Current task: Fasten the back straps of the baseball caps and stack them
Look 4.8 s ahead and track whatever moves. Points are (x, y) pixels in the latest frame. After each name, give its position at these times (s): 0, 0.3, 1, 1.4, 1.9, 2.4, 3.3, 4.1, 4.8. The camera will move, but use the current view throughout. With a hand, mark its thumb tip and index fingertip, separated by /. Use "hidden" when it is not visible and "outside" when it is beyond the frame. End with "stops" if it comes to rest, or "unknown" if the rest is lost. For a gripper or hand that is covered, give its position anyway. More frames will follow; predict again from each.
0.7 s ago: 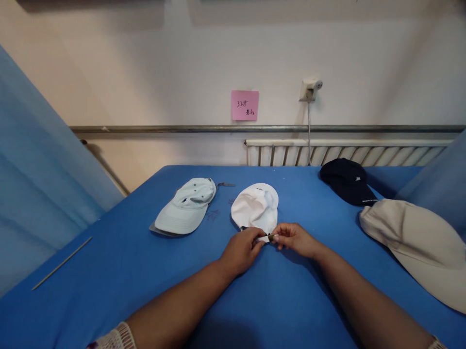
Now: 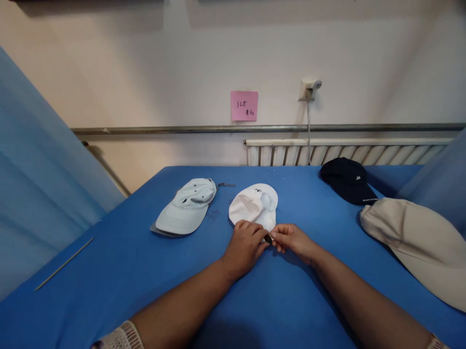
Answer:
left hand: (269, 244)/(269, 238) (267, 242)/(269, 239) (264, 240)/(265, 238) (262, 236)/(263, 231) (264, 239)/(266, 232) stops

